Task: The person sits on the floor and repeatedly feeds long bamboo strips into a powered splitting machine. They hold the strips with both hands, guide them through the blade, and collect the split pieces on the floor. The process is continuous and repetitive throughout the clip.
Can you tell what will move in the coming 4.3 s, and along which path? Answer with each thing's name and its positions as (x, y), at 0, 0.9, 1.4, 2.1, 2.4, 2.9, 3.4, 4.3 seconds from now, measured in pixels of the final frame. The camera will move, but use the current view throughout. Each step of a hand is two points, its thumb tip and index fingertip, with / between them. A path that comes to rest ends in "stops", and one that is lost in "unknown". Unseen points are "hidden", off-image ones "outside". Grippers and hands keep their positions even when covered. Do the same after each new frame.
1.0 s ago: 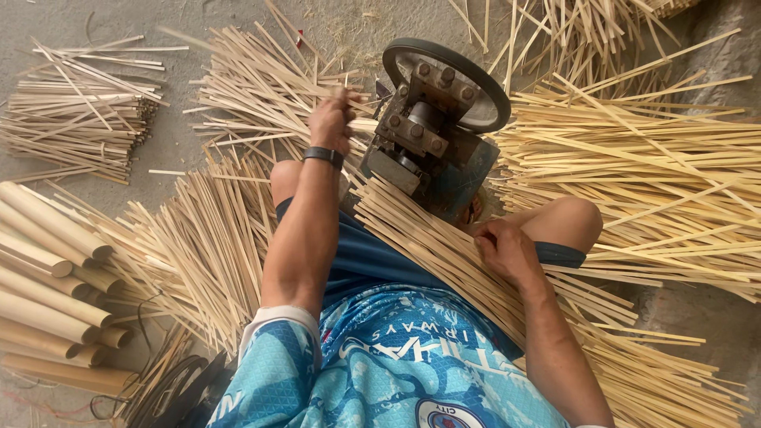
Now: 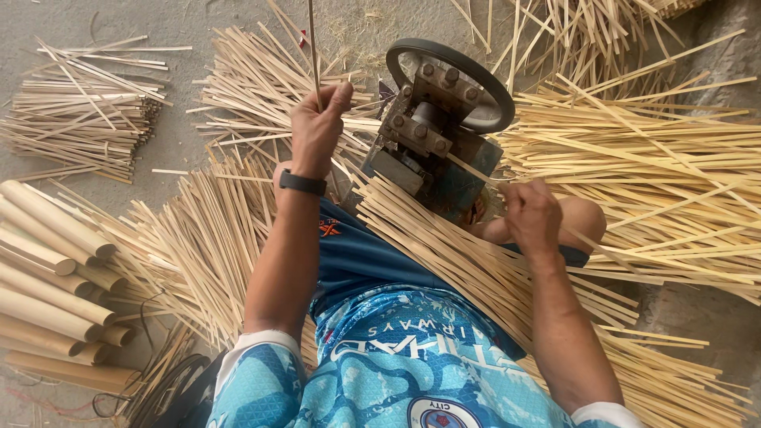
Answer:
bunch of split bamboo strips: (314, 53) (278, 61) (286, 68) (305, 46) (302, 46) (242, 42) (250, 62) (280, 83)
long bamboo strip: hidden (547, 273) (555, 242) (484, 165) (314, 67) hidden hidden hidden
long bamboo strip: hidden hidden hidden hidden hidden (587, 233) (523, 186) hidden
left hand: (350, 85)/(352, 91) (291, 58)/(314, 57) (306, 85)/(324, 89) (371, 68)/(362, 79) (349, 56)/(352, 63) (270, 44)/(287, 39) (284, 73)/(297, 78) (314, 96)/(326, 103)
right hand: (502, 185)/(502, 188) (487, 245)/(489, 235) (548, 235)/(548, 235) (509, 178)/(516, 182) (484, 240)/(487, 234) (553, 215)/(556, 212) (501, 174)/(511, 172) (500, 246)/(504, 237)

